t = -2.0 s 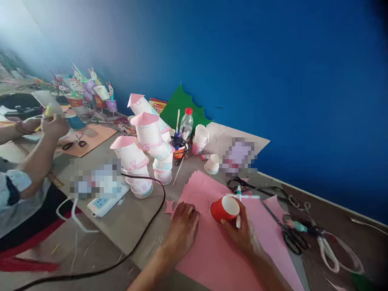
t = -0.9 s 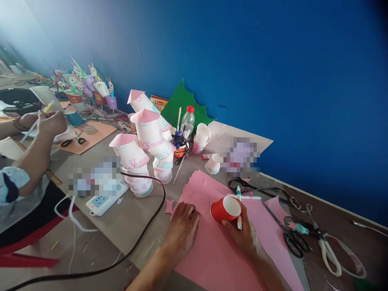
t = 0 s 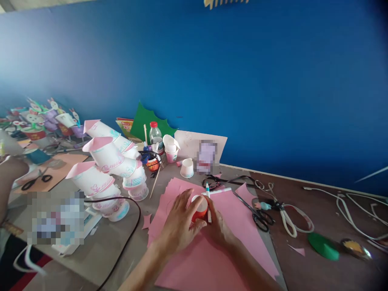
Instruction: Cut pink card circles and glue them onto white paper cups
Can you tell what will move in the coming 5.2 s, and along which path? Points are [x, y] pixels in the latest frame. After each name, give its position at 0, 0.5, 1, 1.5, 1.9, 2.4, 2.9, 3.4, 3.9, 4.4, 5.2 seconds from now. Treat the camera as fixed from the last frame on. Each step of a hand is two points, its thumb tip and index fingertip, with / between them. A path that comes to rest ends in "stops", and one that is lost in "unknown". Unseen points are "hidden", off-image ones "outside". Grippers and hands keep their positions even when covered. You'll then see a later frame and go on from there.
red paper cup: [199, 208] [204, 210] [202, 207] [200, 207] [201, 205] [201, 206] [202, 205] [209, 209] [202, 215] [197, 218] [194, 217]
white marker with teal band: [209, 204] [235, 195] [218, 200] [217, 200] [218, 199] [217, 200] [218, 199] [217, 202] [216, 204] [242, 204] [190, 241]
left hand: [200, 219]/[202, 199] [199, 210]/[207, 203] [196, 211]/[203, 202] [192, 214]/[202, 202] [193, 214]/[204, 201] [193, 213]/[203, 201] [195, 211]/[203, 201] [207, 205]/[209, 209] [203, 205]/[198, 214] [196, 210]/[197, 213] [197, 213]/[200, 211]
right hand: [202, 219]/[201, 197] [228, 200]/[228, 188] [218, 210]/[212, 195] [216, 209]/[211, 193] [217, 207]/[212, 191] [217, 208]/[212, 192] [216, 208]/[211, 193] [214, 209]/[210, 196] [212, 215]/[209, 198] [242, 199]/[231, 196] [188, 242]/[182, 234]

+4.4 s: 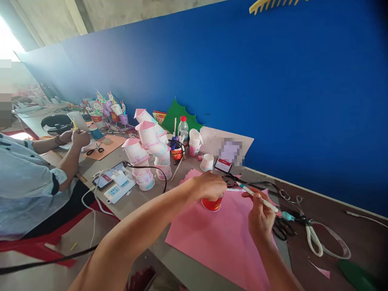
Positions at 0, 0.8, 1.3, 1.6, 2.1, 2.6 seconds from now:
white marker with teal band: [259, 199] [203, 218] [202, 219] [202, 219] [219, 232] [239, 210]
left hand: [212, 194]/[213, 197] [212, 198]/[216, 197] [213, 197]/[218, 196] [213, 197]/[216, 195] [214, 196]/[221, 195] [214, 193]/[216, 195]
right hand: [260, 194]/[249, 191] [201, 219]/[196, 211] [200, 216]/[195, 208] [200, 218]/[196, 210] [215, 231]/[210, 225] [234, 207]/[230, 209]

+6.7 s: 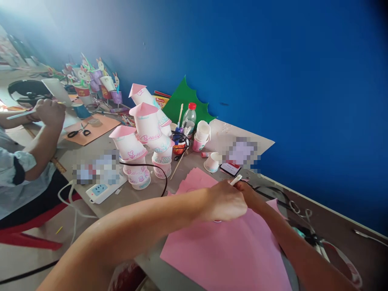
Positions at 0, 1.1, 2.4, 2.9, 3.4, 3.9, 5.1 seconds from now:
red paper cup: [217, 219] [228, 214] hidden [229, 212] [227, 187] [224, 188] [234, 209]
white marker with teal band: [235, 181] [244, 209] [254, 200] [258, 209] [264, 208] [246, 233] [262, 222]
right hand: [230, 190]/[227, 193] [244, 212]/[236, 199] [249, 204]/[249, 190] [254, 210]/[253, 198] [260, 211]/[259, 198] [251, 248]/[237, 222] [248, 226]/[255, 210]

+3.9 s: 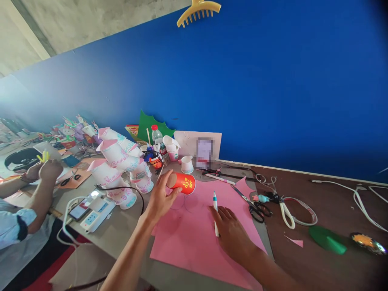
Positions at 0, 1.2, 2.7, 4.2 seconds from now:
red paper cup: [183, 183] [199, 197] [211, 201] [201, 197]
white marker with teal band: [216, 214] [222, 200] [224, 201] [213, 193]
pink card sheet: [206, 230] [199, 227] [197, 222] [196, 227]
left hand: [179, 187]/[172, 170] [197, 198]/[194, 181] [152, 220]/[152, 208] [166, 199]/[166, 189]
right hand: [222, 225]/[207, 207] [213, 207]/[215, 192] [211, 208]/[219, 192] [205, 207]/[206, 189]

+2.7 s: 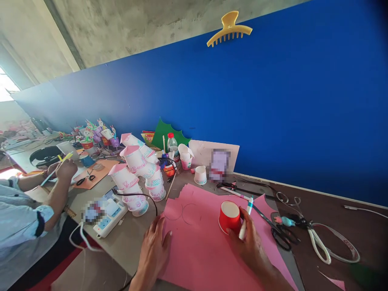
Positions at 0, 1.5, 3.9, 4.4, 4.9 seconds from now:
red paper cup: [230, 217] [218, 212] [220, 214] [225, 214] [229, 209]
white marker with teal band: [246, 219] [231, 209] [236, 209] [253, 209] [258, 203]
left hand: [166, 231]/[166, 217] [182, 210]/[182, 199] [216, 205]/[216, 211] [217, 205]/[218, 213] [223, 216]/[230, 213]
right hand: [230, 226]/[240, 208] [222, 223]/[224, 203] [224, 223]/[228, 200] [246, 209]/[246, 198] [260, 200]/[249, 197]

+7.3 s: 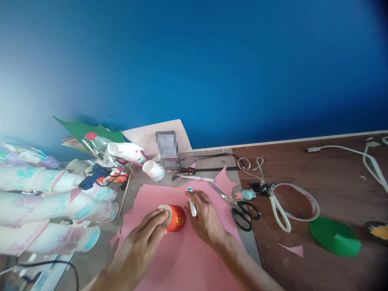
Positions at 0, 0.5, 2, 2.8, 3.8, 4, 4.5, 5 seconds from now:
red paper cup: [173, 217] [170, 220] [172, 220] [169, 225] [148, 244] [149, 244] [152, 239] [154, 238]
white marker with teal band: [192, 201] [201, 200] [200, 215] [200, 214] [205, 233] outside [161, 268] [161, 264]
left hand: [162, 231]/[174, 218] [161, 232]/[174, 221] [161, 232]/[172, 220] [154, 230]/[168, 229] [142, 231]/[147, 240] [151, 233]/[149, 239] [154, 231]/[160, 229] [154, 232]/[163, 226]
right hand: [191, 203]/[185, 194] [203, 211]/[191, 197] [202, 226]/[189, 207] [203, 226]/[192, 208] [202, 248]/[201, 219] outside/[190, 269] [158, 271]/[155, 257] [157, 265]/[155, 254]

